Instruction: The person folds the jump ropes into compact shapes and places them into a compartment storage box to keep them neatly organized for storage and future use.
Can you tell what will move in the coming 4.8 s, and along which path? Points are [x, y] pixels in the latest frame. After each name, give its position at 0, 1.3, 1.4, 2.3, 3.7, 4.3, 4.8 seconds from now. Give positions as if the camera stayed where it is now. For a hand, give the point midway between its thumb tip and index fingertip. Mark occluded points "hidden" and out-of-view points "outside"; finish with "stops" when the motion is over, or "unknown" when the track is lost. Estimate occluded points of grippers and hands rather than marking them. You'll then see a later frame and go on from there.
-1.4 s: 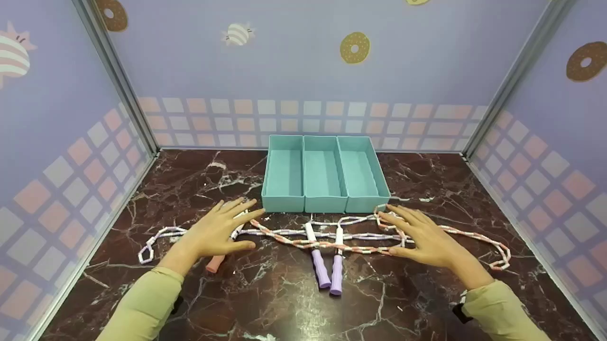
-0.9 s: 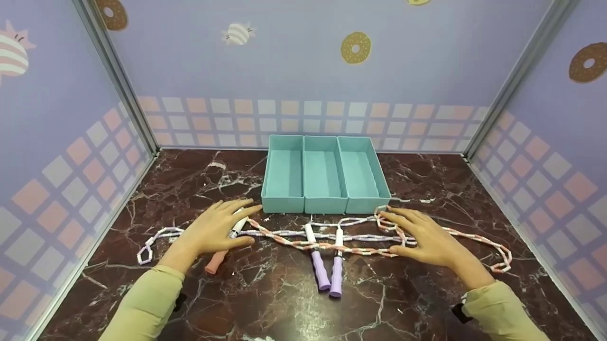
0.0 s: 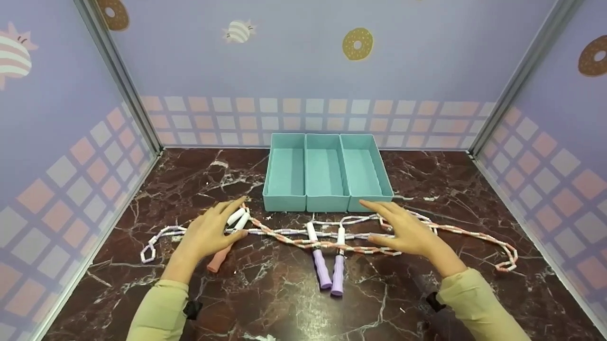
orange and white beaded jump rope: [328, 245] [328, 245] [328, 245] [328, 245] [289, 243] [289, 243] [292, 237]
left hand: [244, 210] [235, 214] [234, 214] [226, 226] [224, 244] [223, 243] [228, 241]
right hand: [360, 216] [297, 210] [294, 211] [282, 231] [294, 241] [297, 241] [301, 235]

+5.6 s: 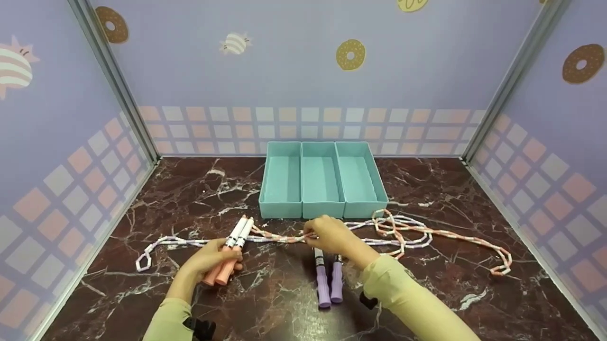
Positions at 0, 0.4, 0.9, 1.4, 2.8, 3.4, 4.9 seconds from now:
orange and white beaded jump rope: [294, 240] [297, 241] [302, 242] [304, 246] [298, 249] [303, 253] [318, 260]
left hand: [237, 246] [243, 244] [252, 246] [260, 246] [292, 253] [300, 256] [311, 261]
right hand: [304, 234] [307, 234] [314, 236] [319, 243] [306, 241] [304, 240] [300, 236]

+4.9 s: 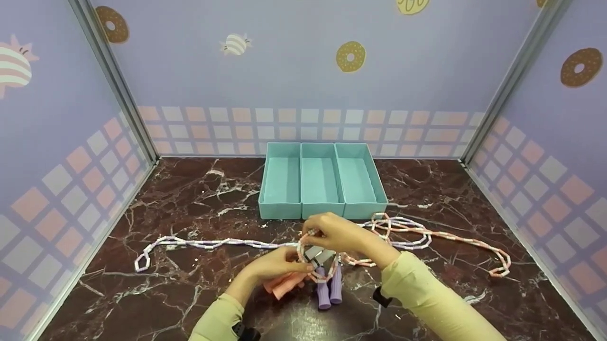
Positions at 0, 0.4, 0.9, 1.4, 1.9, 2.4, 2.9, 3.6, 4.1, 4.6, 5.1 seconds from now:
orange and white beaded jump rope: [318, 260] [320, 260] [321, 265] [323, 265] [323, 263] [324, 266] [324, 265] [322, 251] [319, 246] [320, 243] [316, 235]
left hand: [310, 262] [308, 266] [305, 275] [305, 277] [304, 274] [312, 275] [312, 275] [313, 259] [308, 245] [312, 246] [308, 240]
right hand: [299, 237] [299, 239] [301, 241] [303, 239] [305, 237] [305, 230] [304, 230] [314, 227] [320, 232] [319, 236] [314, 241]

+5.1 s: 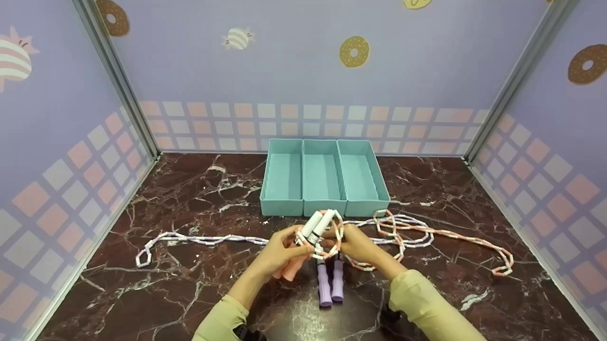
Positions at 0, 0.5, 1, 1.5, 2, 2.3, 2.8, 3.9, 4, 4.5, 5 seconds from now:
orange and white beaded jump rope: [318, 232] [307, 226] [304, 228] [307, 231] [312, 237] [312, 244] [315, 261] stops
left hand: [310, 237] [301, 228] [299, 231] [300, 235] [307, 242] [310, 250] [312, 266] [321, 269] [321, 269] [321, 268] [325, 262]
right hand: [316, 238] [319, 244] [320, 249] [321, 249] [322, 253] [321, 254] [318, 259] [317, 252] stops

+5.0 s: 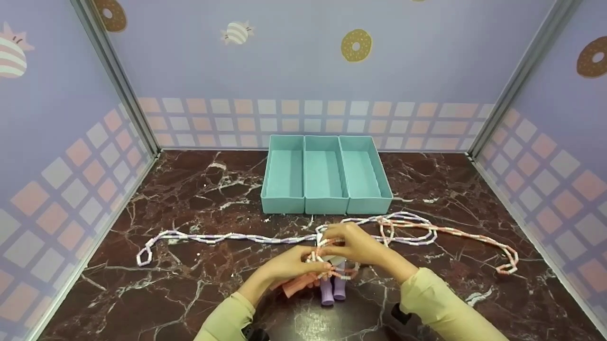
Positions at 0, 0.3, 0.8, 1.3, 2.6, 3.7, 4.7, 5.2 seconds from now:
orange and white beaded jump rope: [321, 261] [321, 261] [327, 266] [332, 269] [330, 242] [320, 226] [321, 230] [322, 236]
left hand: [327, 261] [325, 261] [319, 273] [321, 275] [321, 237] [315, 230] [320, 233] [323, 241]

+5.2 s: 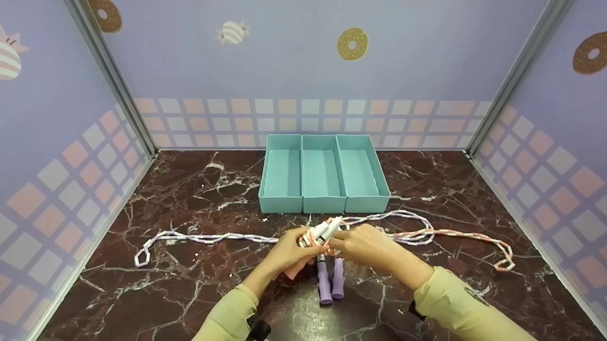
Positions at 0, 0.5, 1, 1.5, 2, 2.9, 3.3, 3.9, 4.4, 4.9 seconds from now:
orange and white beaded jump rope: [320, 235] [320, 247] [323, 251] [324, 253] [330, 262] [334, 243] [334, 239] [327, 225] [326, 227] [327, 233]
left hand: [321, 240] [327, 253] [333, 255] [332, 256] [332, 269] [332, 244] [330, 232] [321, 222] [319, 221] [327, 233]
right hand: [331, 247] [330, 249] [327, 247] [326, 248] [329, 249] [336, 227] [335, 231] [333, 242] [332, 250] [333, 248]

